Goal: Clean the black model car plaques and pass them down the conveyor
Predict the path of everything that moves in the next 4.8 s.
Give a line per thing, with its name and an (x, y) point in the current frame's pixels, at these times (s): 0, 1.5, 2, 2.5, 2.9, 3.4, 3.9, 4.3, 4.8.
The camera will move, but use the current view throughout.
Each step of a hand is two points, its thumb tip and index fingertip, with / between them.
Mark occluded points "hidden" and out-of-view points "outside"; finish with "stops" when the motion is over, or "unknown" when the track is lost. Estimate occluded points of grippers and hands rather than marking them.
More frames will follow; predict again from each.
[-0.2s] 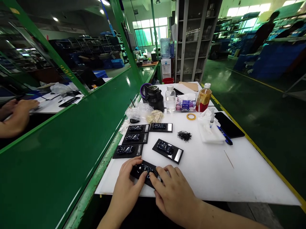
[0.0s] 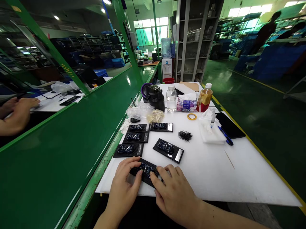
black model car plaque: (145, 171) (141, 176) hidden hidden hidden hidden hidden hidden hidden
tiny black plastic part: hidden hidden hidden hidden (185, 136) (178, 142) (177, 147) (178, 149) (178, 147)
left hand: (140, 171)/(141, 165) (131, 184)/(139, 164) unknown
right hand: (156, 191)/(150, 175) (167, 185)/(162, 168) (195, 140)/(194, 144) (194, 141)/(195, 144) (188, 138)/(189, 141) (183, 145)/(183, 146) (182, 149)/(179, 151) (182, 152)/(181, 154) (182, 151)/(182, 153)

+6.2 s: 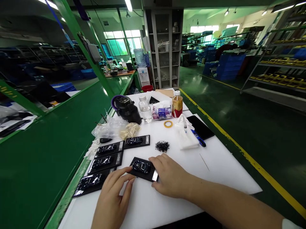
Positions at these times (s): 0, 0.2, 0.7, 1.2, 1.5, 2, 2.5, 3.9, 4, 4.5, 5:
black model car plaque: (143, 169) (145, 178) (149, 179) (149, 179) stops
left hand: (131, 181)/(134, 178) (139, 182)/(142, 181) (145, 182)/(149, 181) (145, 179)/(146, 177) (146, 176)/(143, 165) (145, 176)/(143, 165) (146, 176)/(142, 165) (144, 175)/(142, 165) (143, 174)/(142, 165) (144, 177)/(144, 166) (143, 175)/(142, 166)
right hand: (153, 185)/(149, 162) (156, 191)/(148, 171) (161, 198)/(153, 178) (161, 198)/(150, 179) (161, 198)/(150, 179) (162, 197)/(150, 179) (162, 197)/(150, 181) stops

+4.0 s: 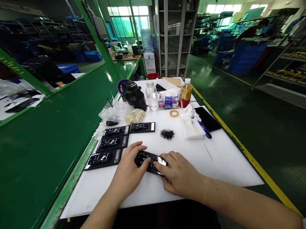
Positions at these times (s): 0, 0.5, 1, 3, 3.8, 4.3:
black model car plaque: (142, 127) (142, 127) (142, 127) (141, 130) (142, 172) (143, 174)
left hand: (148, 157)/(147, 148) (149, 159)/(148, 150) (147, 157)/(147, 149) (60, 174)/(58, 158) (161, 132)/(159, 131) (160, 133)/(158, 130)
right hand: (165, 178)/(154, 165) (165, 178)/(153, 164) (165, 178)/(154, 165) (154, 137)/(152, 125) (151, 177)/(151, 162) (152, 171)/(151, 162)

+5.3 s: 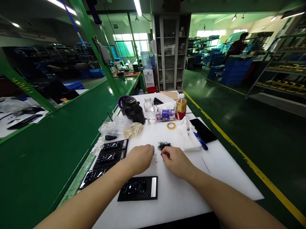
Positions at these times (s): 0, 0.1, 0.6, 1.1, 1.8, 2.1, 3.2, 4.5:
black model car plaque: (138, 188) (138, 188) (138, 188) (138, 188) (138, 188) (138, 188) (138, 188) (134, 196)
tiny black plastic part: (161, 155) (162, 155) (161, 156) (157, 162) (159, 162) (160, 161) (157, 166) hidden
left hand: (149, 154)/(152, 156) (149, 154)/(153, 154) (154, 159)/(157, 161) (155, 162)/(155, 162) (159, 160)/(157, 168) (160, 158)/(158, 168) (153, 169)/(156, 169) (130, 203)/(135, 198)
right hand: (165, 156)/(162, 159) (165, 155)/(163, 159) (162, 156)/(163, 161) (159, 162)/(158, 165) (160, 164)/(161, 168) (159, 163)/(161, 167) (159, 170)/(160, 172) (150, 220)/(141, 195)

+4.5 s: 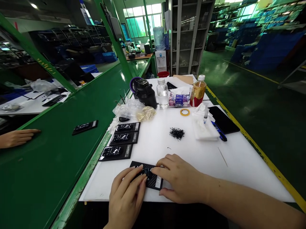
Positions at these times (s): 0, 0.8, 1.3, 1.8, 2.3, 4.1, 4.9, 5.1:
black model car plaque: (146, 176) (146, 175) (146, 176) (147, 176) (146, 176) outside hidden hidden
black model car plaque: (85, 127) (85, 127) (85, 127) (85, 127) (85, 127) (85, 127) (111, 116) (116, 114)
small clear syringe: (206, 115) (206, 115) (206, 115) (206, 115) (206, 115) hidden (212, 112) (200, 107)
left hand: (141, 179)/(146, 175) (142, 171)/(140, 165) (143, 171)/(140, 163) (143, 171)/(141, 164) (142, 171)/(142, 166) (34, 178)/(26, 166) unknown

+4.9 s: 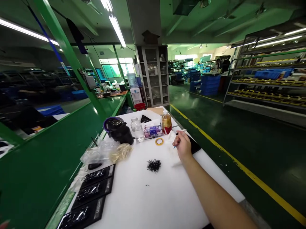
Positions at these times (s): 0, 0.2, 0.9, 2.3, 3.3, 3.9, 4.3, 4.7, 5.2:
black model car plaque: (82, 174) (90, 166) (161, 171) (160, 172) (163, 176) (138, 218) (140, 207) (139, 202) (139, 202)
small clear syringe: (179, 140) (169, 138) (183, 148) (179, 151) (177, 137) (171, 145) stops
right hand: (178, 132)/(176, 134) (166, 140)/(170, 140) (194, 136)/(182, 157) (184, 141)/(180, 159) (174, 136)/(173, 141) (153, 173)/(151, 173) (151, 180)/(149, 182) (158, 164)/(157, 169) (158, 165)/(157, 168)

